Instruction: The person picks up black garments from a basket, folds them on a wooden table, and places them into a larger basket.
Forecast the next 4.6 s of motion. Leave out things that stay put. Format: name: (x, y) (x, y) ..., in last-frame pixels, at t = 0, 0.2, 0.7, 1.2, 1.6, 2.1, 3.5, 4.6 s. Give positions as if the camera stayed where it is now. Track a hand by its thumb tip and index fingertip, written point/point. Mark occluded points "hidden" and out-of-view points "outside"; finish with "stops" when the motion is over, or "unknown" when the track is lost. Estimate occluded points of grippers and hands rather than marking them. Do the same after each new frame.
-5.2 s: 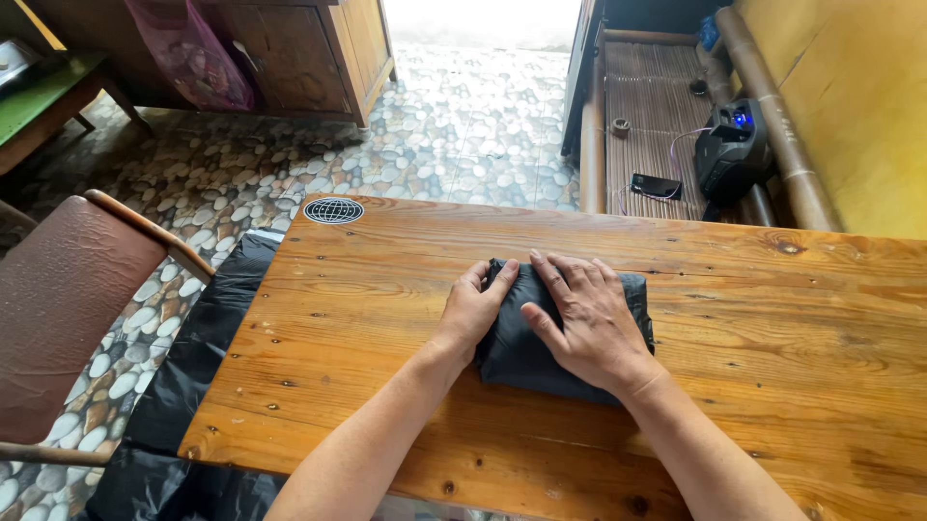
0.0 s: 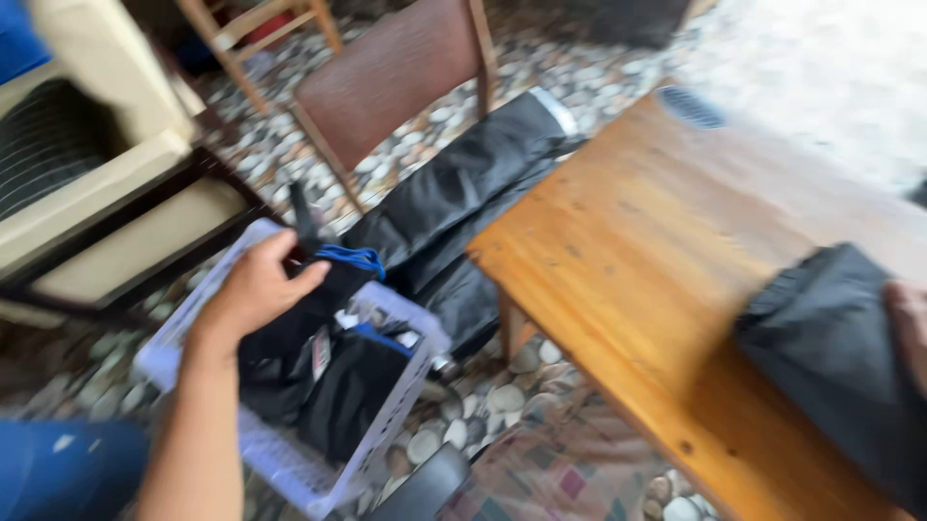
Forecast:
folded black garment: (847, 369) (905, 394) outside outside outside outside outside (858, 349)
black pouch with blue zipper and red logo: (311, 275) (448, 206) (807, 319) (765, 309) (824, 298) outside outside (837, 393)
left hand: (324, 268)/(301, 264) (462, 241)/(462, 212) (784, 446)/(844, 441) (926, 410)/(923, 355) outside outside outside (817, 224)/(776, 258)
right hand: (895, 280)/(903, 330) outside outside outside outside outside outside (905, 270)/(884, 268)

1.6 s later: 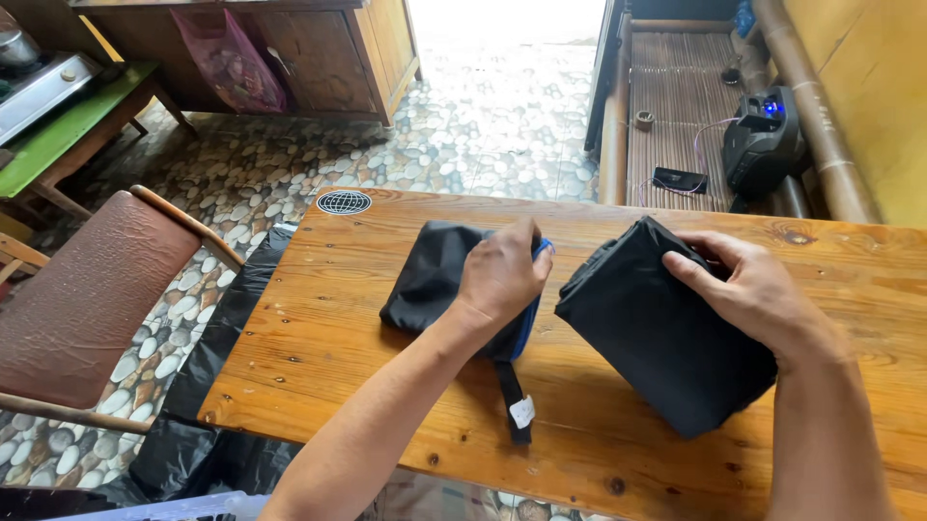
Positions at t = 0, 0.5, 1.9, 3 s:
folded black garment: (666, 326) (632, 288) (632, 329) (500, 307)
black pouch with blue zipper and red logo: (461, 289) (463, 253) (469, 260) (512, 342)
left hand: (549, 250)/(534, 248) (547, 219)/(534, 204) (556, 244)/(549, 235) (425, 249)/(436, 277)
right hand: (670, 257)/(659, 247) (663, 249)/(670, 223) (642, 290)/(641, 248) (481, 250)/(485, 250)

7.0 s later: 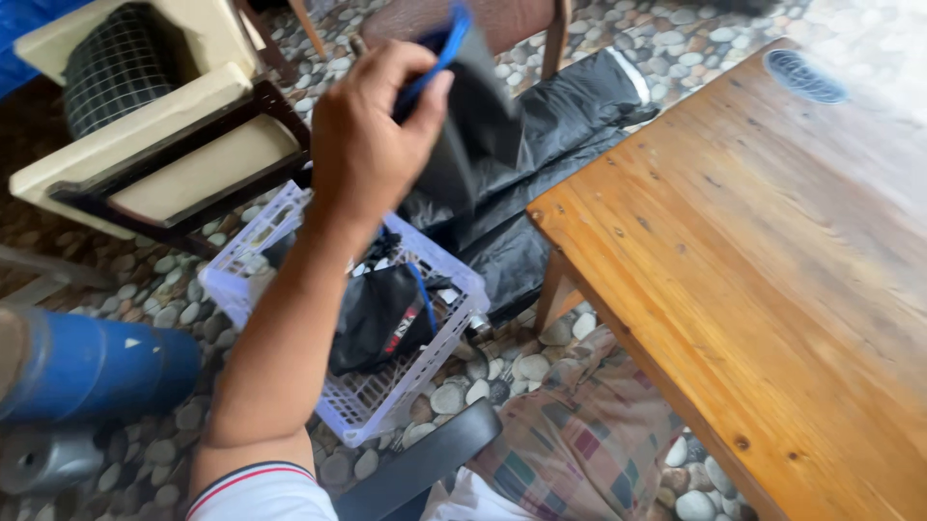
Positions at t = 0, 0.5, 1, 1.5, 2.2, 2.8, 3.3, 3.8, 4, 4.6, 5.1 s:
black VISION pouch with blue zipper: (456, 123) (874, 284) (895, 374) (854, 377) (820, 435) (861, 372) (884, 365) (830, 349) (871, 351) outside outside
left hand: (450, 87)/(441, 91) (867, 478)/(815, 445) (925, 349)/(888, 298) (926, 257)/(883, 247) (923, 276)/(901, 284) (903, 241)/(894, 219) outside outside outside outside outside

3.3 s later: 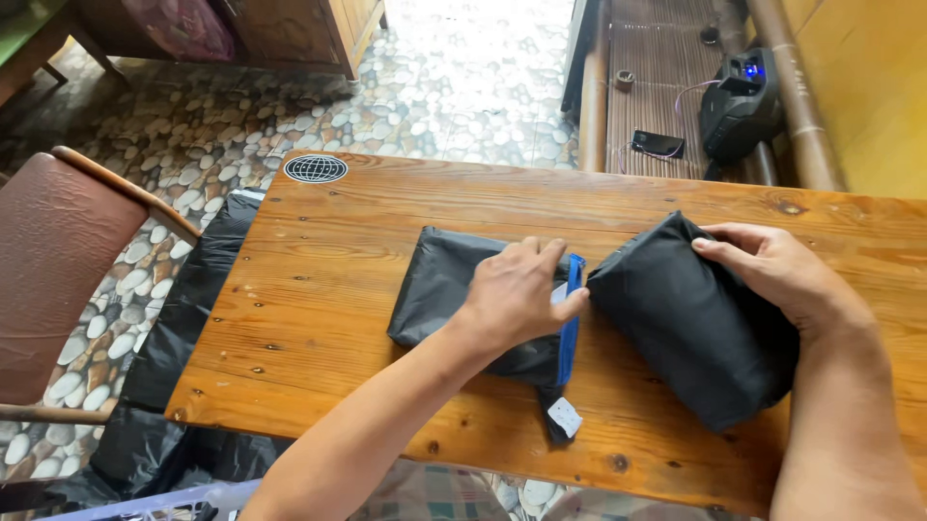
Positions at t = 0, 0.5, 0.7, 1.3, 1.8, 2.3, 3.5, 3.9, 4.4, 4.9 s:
folded black garment: (692, 321) (682, 317) (684, 313) (654, 273) (631, 281) (640, 292) (634, 296) (629, 287) (635, 289) (619, 283)
black VISION pouch with blue zipper: (481, 307) (470, 311) (480, 299) (465, 248) (464, 205) (452, 225) (453, 235) (459, 234) (476, 191) (559, 114)
left hand: (584, 291)/(555, 256) (553, 262)/(539, 246) (549, 240)/(536, 232) (560, 209)/(549, 210) (576, 199)/(572, 201) (554, 210)/(558, 211) (542, 223)/(541, 228) (552, 237)/(550, 227) (565, 242)/(547, 227) (592, 246)/(567, 215)
right hand: (695, 244)/(687, 240) (689, 241)/(677, 234) (693, 242)/(682, 228) (696, 237)/(712, 192) (632, 254)/(641, 219) (598, 257)/(587, 228) (569, 251)/(561, 240) (568, 252)/(560, 204) (599, 231)/(601, 185) (654, 206)/(676, 175)

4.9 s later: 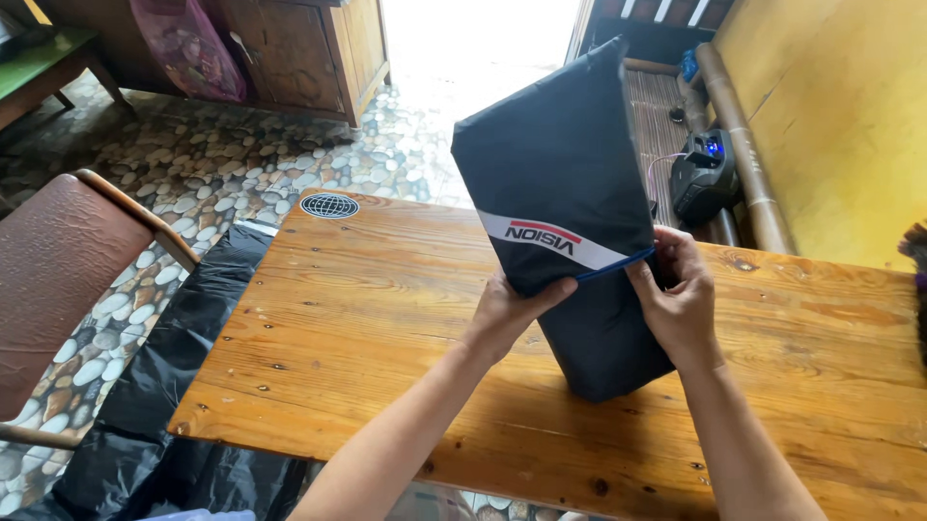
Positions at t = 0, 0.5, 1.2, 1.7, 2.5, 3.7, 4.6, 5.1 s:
folded black garment: (601, 318) (593, 320) (589, 322) (587, 327) (588, 319) (600, 350) (593, 316) (565, 325)
black VISION pouch with blue zipper: (553, 174) (523, 182) (528, 178) (524, 184) (521, 198) (479, 306) (532, 207) (511, 223)
left hand: (579, 284)/(557, 258) (556, 274)/(536, 268) (548, 270)/(544, 265) (555, 268)/(534, 268) (577, 288)/(545, 279) (556, 334)/(547, 279) (509, 273)/(435, 235) (546, 317)/(515, 283)
right hand: (630, 254)/(649, 230) (628, 300)/(632, 236) (599, 313)/(611, 279) (596, 314)/(610, 274) (596, 306)/(613, 277) (600, 344)/(594, 299) (606, 306)/(630, 278) (581, 314)/(604, 288)

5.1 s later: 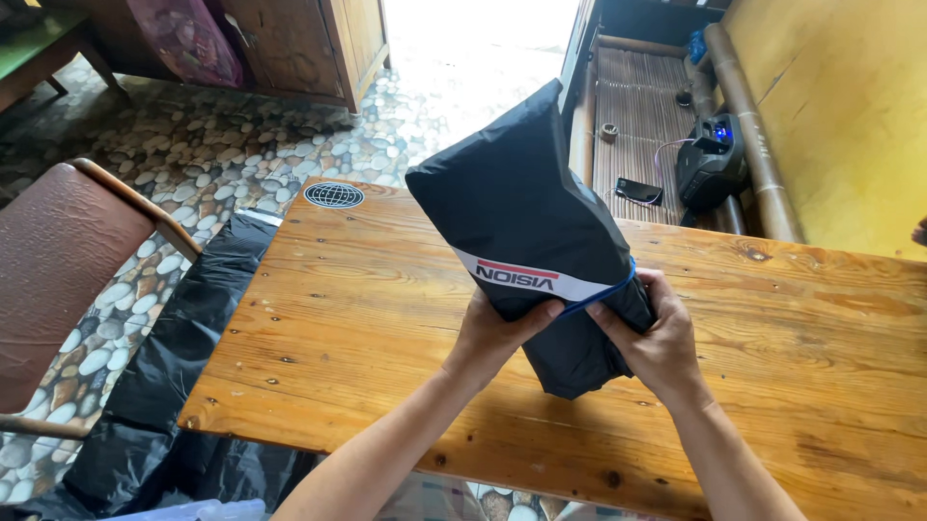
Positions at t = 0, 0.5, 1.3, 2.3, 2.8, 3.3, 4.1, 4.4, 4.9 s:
folded black garment: (577, 318) (558, 306) (566, 302) (588, 342) (573, 336) (571, 333) (585, 327) (602, 311) (603, 293)
black VISION pouch with blue zipper: (521, 214) (475, 195) (472, 203) (476, 300) (479, 300) (484, 301) (494, 314) (507, 304) (526, 317)
left hand: (559, 311)/(525, 275) (524, 272)/(497, 257) (531, 289)/(507, 262) (542, 334)/(550, 284) (543, 336)/(548, 295) (547, 335)/(550, 296) (563, 340)/(563, 296) (577, 323)/(576, 273) (575, 313)/(563, 247)
right hand: (593, 306)/(616, 280) (634, 335)/(608, 265) (552, 313)/(568, 290) (595, 354)/(599, 302) (572, 341)/(575, 304) (570, 338)/(585, 314) (585, 341)/(584, 327) (590, 314)/(586, 310) (578, 315)/(593, 278)

